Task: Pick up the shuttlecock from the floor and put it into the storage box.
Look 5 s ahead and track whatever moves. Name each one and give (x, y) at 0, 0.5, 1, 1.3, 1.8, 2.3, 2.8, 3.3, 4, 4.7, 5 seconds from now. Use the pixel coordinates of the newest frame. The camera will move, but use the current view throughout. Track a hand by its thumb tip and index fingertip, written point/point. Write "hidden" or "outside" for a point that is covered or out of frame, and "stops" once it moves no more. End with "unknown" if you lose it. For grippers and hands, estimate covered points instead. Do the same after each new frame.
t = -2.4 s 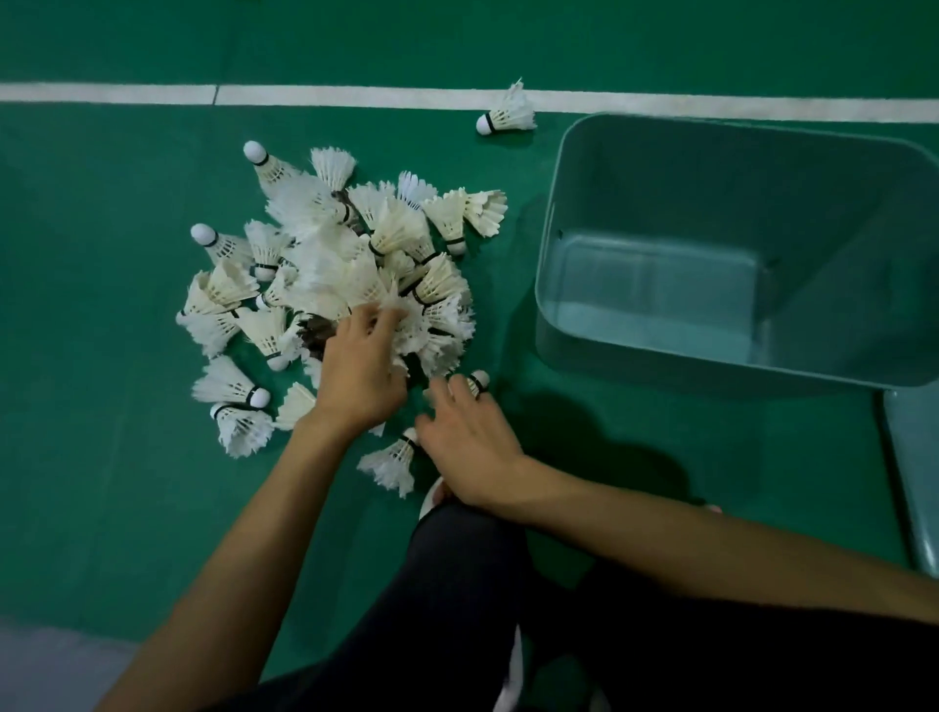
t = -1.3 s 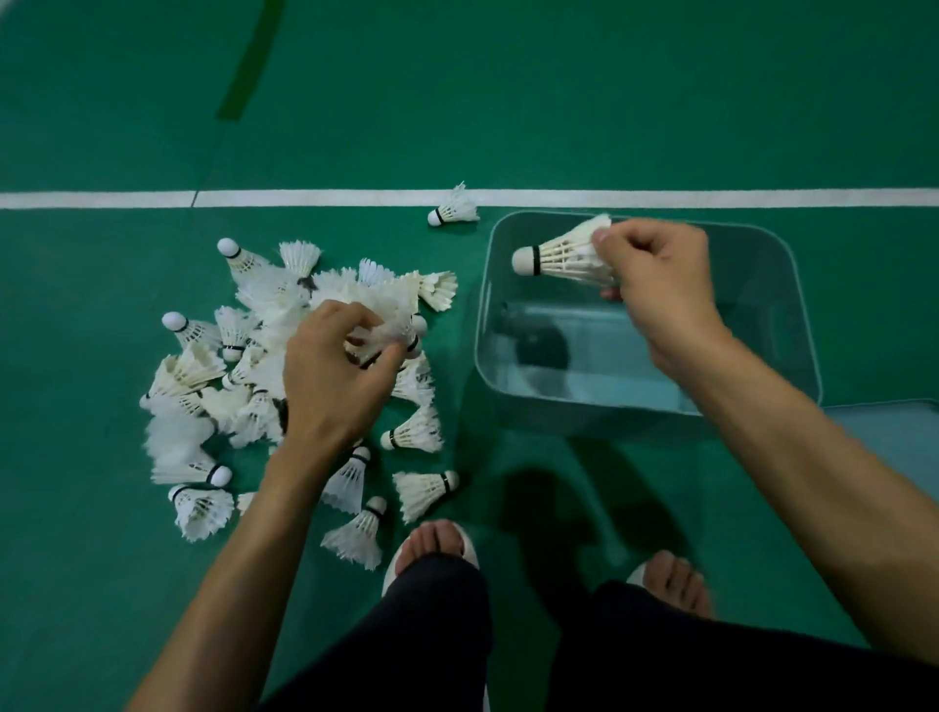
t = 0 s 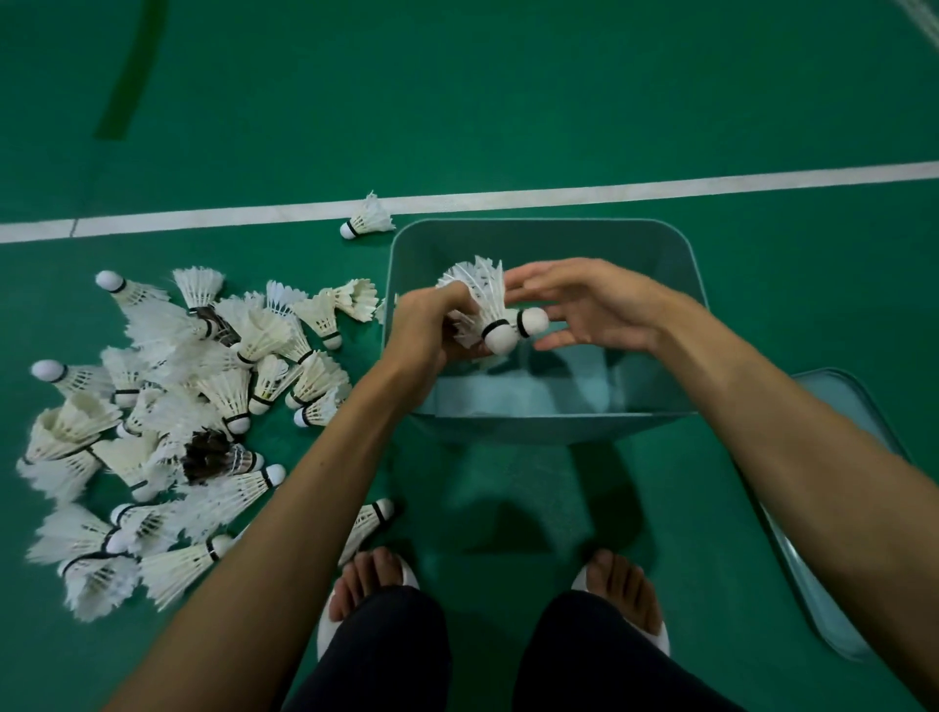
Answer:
white feather shuttlecock: (506, 321) (565, 317) (478, 318) (478, 319) (480, 320) (480, 320) (480, 320) (480, 320) hidden hidden hidden
white feather shuttlecock: (481, 301) (480, 368) (486, 368) (488, 332) (510, 314) (495, 323) (495, 323) (495, 323) (495, 323) (495, 323) hidden
white feather shuttlecock: (365, 527) (365, 527) (365, 527) (365, 527) (365, 527) (365, 527) (365, 527) (351, 525) (406, 343) (556, 305) (526, 314)
white plastic shuttlecock: (265, 514) (265, 514) (265, 514) (265, 514) (265, 514) (265, 514) (265, 514) (265, 514) (371, 489) (459, 304) (501, 352)
white feather shuttlecock: (277, 586) (277, 586) (277, 586) (277, 586) (277, 586) (277, 586) (277, 586) (277, 586) (344, 449) (442, 248) (492, 307)
left hand: (474, 313)/(485, 311) (489, 357)/(472, 363) (466, 377)/(447, 327) (484, 351)/(472, 340) (465, 359)/(445, 316) (451, 308)/(454, 293) (236, 476)/(239, 469) (288, 511)/(261, 513) (377, 503)/(360, 475) (468, 330)/(448, 311) (490, 367)/(485, 354)
right hand: (523, 292)/(497, 291) (560, 309)/(578, 312) (473, 308)/(487, 308) (495, 325)/(510, 341) (508, 310)/(521, 312) (520, 278)/(522, 290) (291, 474)/(308, 498) (372, 524)/(335, 507) (409, 354)/(413, 357) (569, 290)/(582, 293) (528, 303)/(538, 306)

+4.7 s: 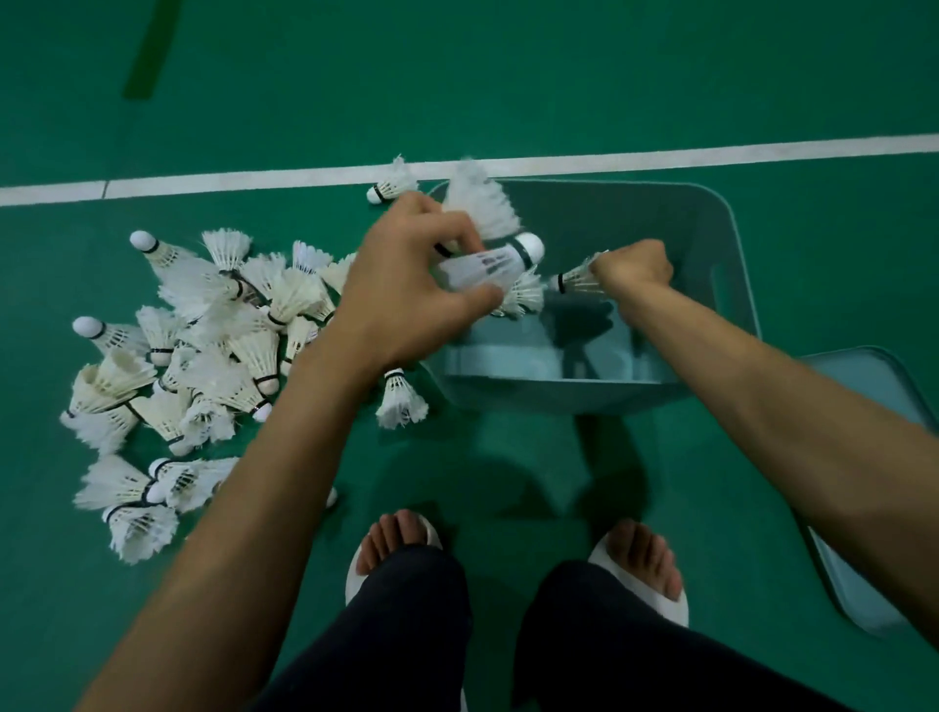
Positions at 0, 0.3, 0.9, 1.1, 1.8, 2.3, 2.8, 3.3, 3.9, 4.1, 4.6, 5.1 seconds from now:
white feather shuttlecock: (582, 276) (550, 285) (548, 287) stops
white plastic shuttlecock: (491, 264) (528, 318) (528, 283) (541, 266) (575, 282) (564, 288) stops
white feather shuttlecock: (478, 203) (523, 264) (495, 260) (503, 256) (521, 292) (538, 296) (599, 275) (582, 287) stops
white feather shuttlecock: (399, 401) (399, 401) (399, 401) (399, 401) (399, 401) (399, 401) (399, 401) (399, 401) (399, 401) (399, 401) (400, 385) (412, 422)
black feather shuttlecock: (248, 410) (248, 410) (248, 410) (248, 410) (248, 410) (248, 410) (248, 410) (248, 410) (248, 410) (248, 410) (371, 403) (335, 347)
left hand: (500, 291)/(480, 271) (516, 334)/(511, 321) (539, 281)/(513, 299) (554, 267)/(537, 297) (533, 328)/(511, 341) (549, 338)/(528, 344) (521, 311)/(532, 298) (495, 315)/(496, 292) (466, 279)/(476, 255) (316, 314)/(328, 300) (361, 437)/(338, 394) (348, 372)/(330, 361)
right hand: (598, 259)/(610, 263) (554, 274)/(563, 277) (580, 278)/(583, 305) (565, 286)/(552, 310) (579, 269)/(596, 267) (556, 261)/(559, 278) (624, 277)/(621, 282) (584, 286)/(583, 282) (551, 235)/(542, 243) (391, 267)/(387, 278) (389, 440)/(382, 395) (397, 430)/(403, 408)

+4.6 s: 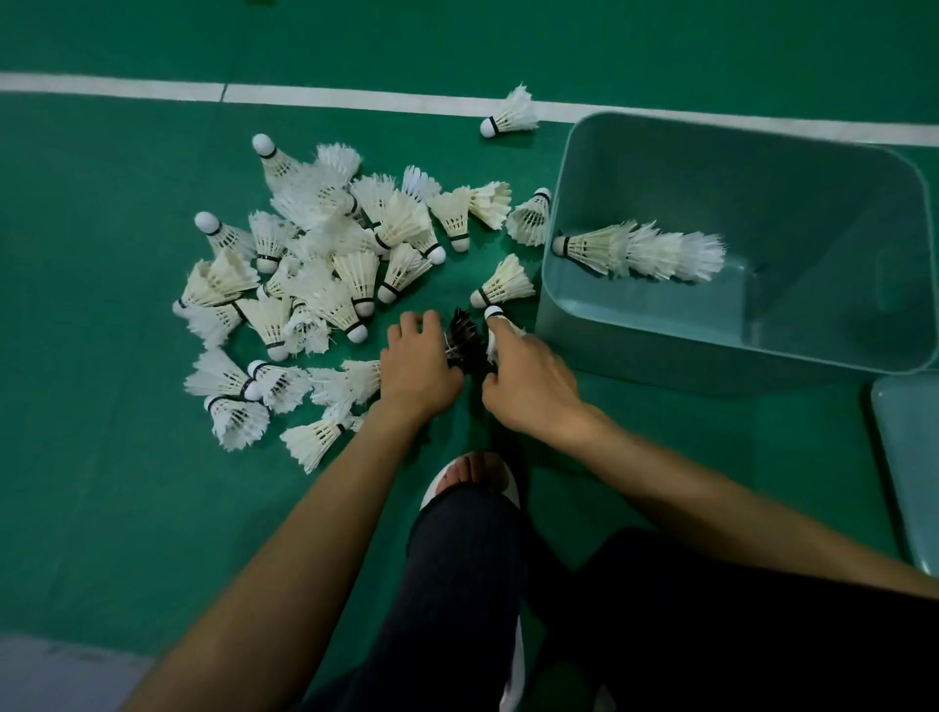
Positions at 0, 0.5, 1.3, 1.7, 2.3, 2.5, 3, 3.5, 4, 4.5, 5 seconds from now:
white feather shuttlecock: (499, 329) (505, 366) (513, 353) (754, 196) (743, 259) (740, 249) (731, 255) (728, 255) stops
black feather shuttlecock: (465, 342) (445, 278) (470, 242) (627, 158) (663, 253) (664, 260) (704, 259) (696, 278) (698, 243) (657, 266) (639, 279)
white feather shuttlecock: hidden hidden (467, 203) (629, 91) (649, 217) (648, 226) (691, 226) (701, 242) (713, 259) (730, 261) (743, 262)
left hand: (453, 373)/(435, 328) (456, 305)/(437, 292) (482, 283)/(451, 272) (619, 211)/(596, 184) (622, 278)/(619, 264) (620, 288)/(620, 269) (660, 304)/(654, 284) (654, 326)/(655, 308) (677, 302)/(681, 283) (614, 289)/(614, 289) (601, 289)/(603, 295)
right hand: (491, 378)/(487, 333) (500, 370)/(505, 350) (516, 346)/(523, 338) (785, 194)/(814, 160) (770, 247)/(790, 231) (762, 238)/(774, 230) (748, 245)/(758, 238) (740, 280)/(720, 245) (709, 267)/(729, 246) (788, 254)/(793, 239) (756, 243)/(769, 247)

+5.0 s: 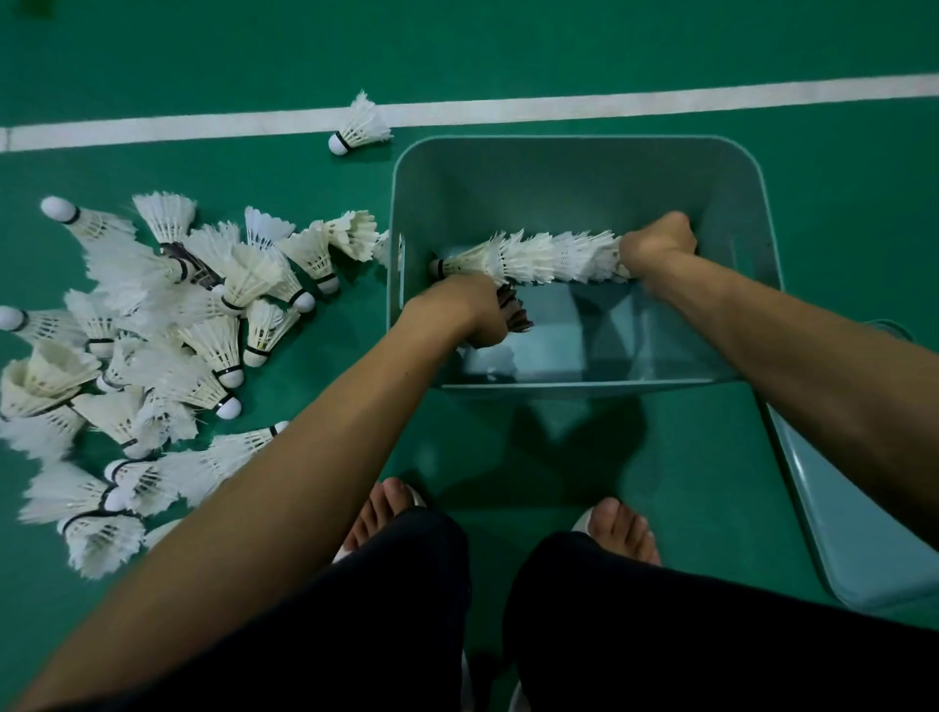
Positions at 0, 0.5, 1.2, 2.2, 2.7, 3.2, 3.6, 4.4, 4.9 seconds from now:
black feather shuttlecock: (511, 310) (528, 310) (464, 318) (470, 319) (470, 319) (470, 319) (470, 319) (470, 319) hidden
white feather shuttlecock: (192, 531) (192, 531) (192, 531) (192, 531) (297, 545) (274, 428) (517, 221) (551, 308) (486, 318)
white feather shuttlecock: (245, 448) (245, 448) hidden (252, 460) (205, 403) (119, 297) (407, 150) (465, 192) (448, 170)
white feather shuttlecock: (189, 473) (189, 473) hidden hidden (266, 431) (232, 336) (477, 246) (505, 253) (503, 235)
left hand: (479, 320)/(481, 327) (490, 323)/(493, 327) (364, 186)/(397, 166) (269, 468)/(234, 469) (231, 392)/(222, 420) (182, 296)/(197, 327) (450, 174)/(453, 199) (495, 206)/(496, 232) (475, 167)/(472, 205)
right hand: (632, 238)/(647, 238) (516, 305)/(523, 299) (482, 316)/(471, 315) (238, 449)/(293, 473) (299, 554)/(303, 510) (323, 390)/(339, 432) (530, 240)/(561, 211) (552, 296)/(568, 293) (507, 293)/(501, 293)

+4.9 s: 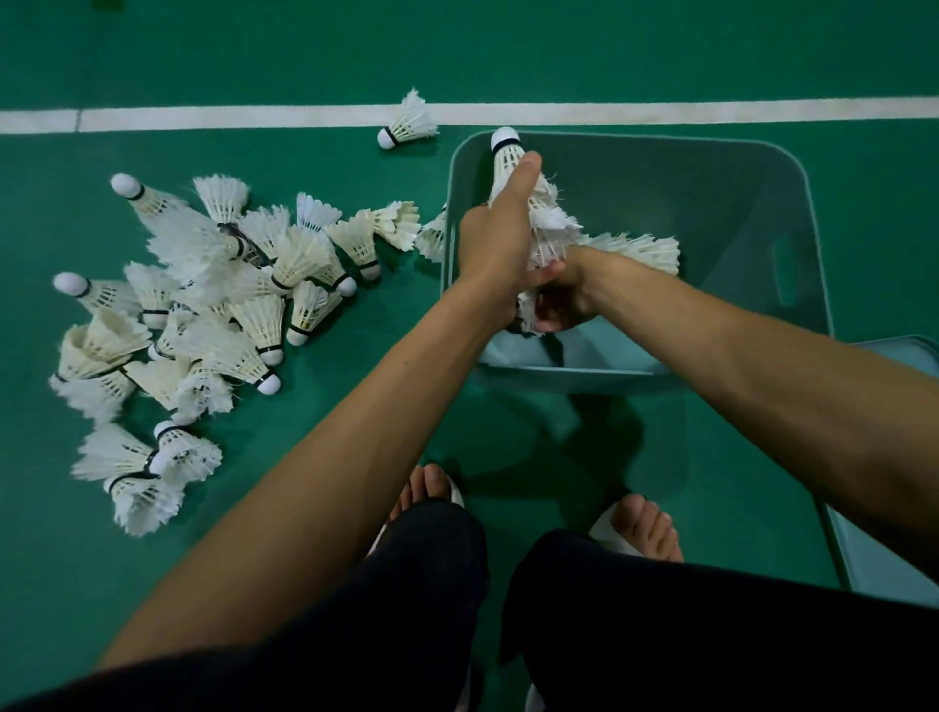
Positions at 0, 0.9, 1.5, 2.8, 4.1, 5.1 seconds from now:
white feather shuttlecock: (508, 161) (565, 242) (545, 226) (596, 300) (570, 310) (570, 310)
white feather shuttlecock: (552, 228) (558, 341) (575, 312) (559, 304) stops
white feather shuttlecock: (310, 311) (310, 311) (310, 311) (310, 311) (310, 311) (326, 343)
left hand: (533, 160)/(524, 198) (617, 259)/(572, 290) (565, 221)/(544, 260) (511, 316)/(518, 317) (301, 510)/(261, 486) (237, 347)/(188, 326)
right hand: (545, 288)/(542, 286) (593, 277)/(596, 280) (616, 286)/(612, 289) (614, 290)/(613, 288) (313, 379)/(311, 395) (317, 343)/(353, 373)

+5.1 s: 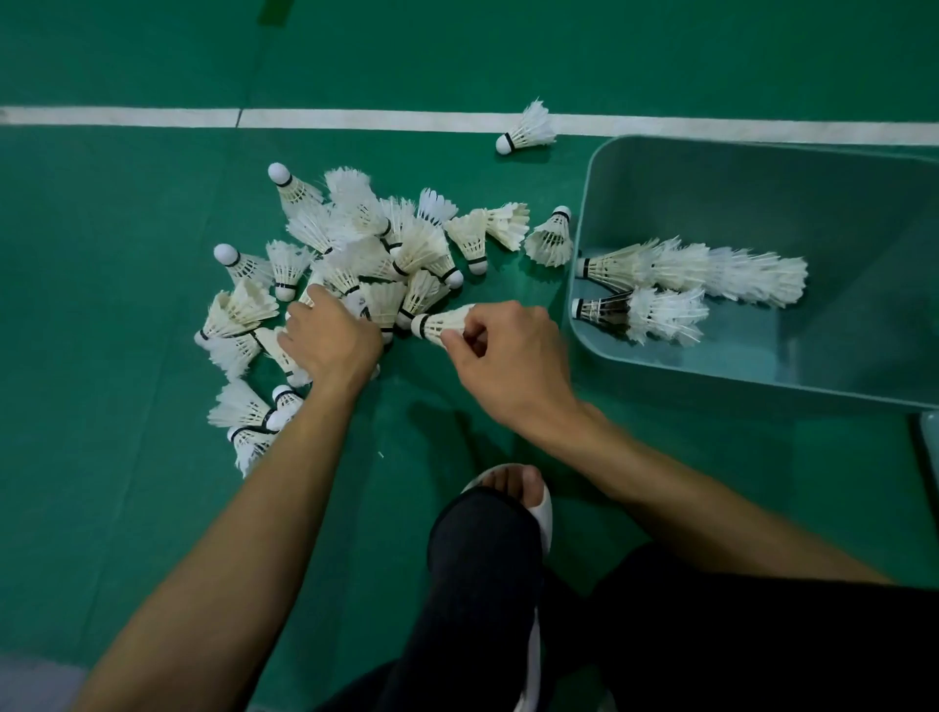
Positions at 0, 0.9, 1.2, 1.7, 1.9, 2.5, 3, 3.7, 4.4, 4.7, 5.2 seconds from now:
white feather shuttlecock: (445, 326) (794, 330) (738, 315) (722, 318) (722, 318) (722, 318) hidden hidden hidden hidden hidden
white feather shuttlecock: hidden (702, 175) (708, 224) (734, 261) (744, 275) (769, 324) (720, 325) (734, 326) stops
white feather shuttlecock: hidden (698, 278) (693, 293) (667, 315) (689, 312) (661, 323) (662, 310) (689, 291) (776, 327) (763, 323) (798, 336)
left hand: (354, 324)/(315, 302) (711, 176)/(683, 187) (703, 232)/(697, 249) (695, 259)/(683, 282) (728, 264)/(742, 284) (704, 255)/(675, 284) (672, 245)/(658, 272) (672, 168)/(607, 193) (691, 286)/(633, 298) (651, 313)/(647, 291) (700, 246)/(706, 234)
right hand: (444, 323)/(472, 355) (844, 316)/(819, 337) (768, 309)/(763, 325) (738, 297)/(754, 315) (737, 249)/(734, 266) (793, 298)/(804, 299) (739, 315)/(744, 304) (712, 291)/(719, 258) (809, 315)/(810, 312) (781, 320)/(777, 314) (832, 234)/(824, 274)

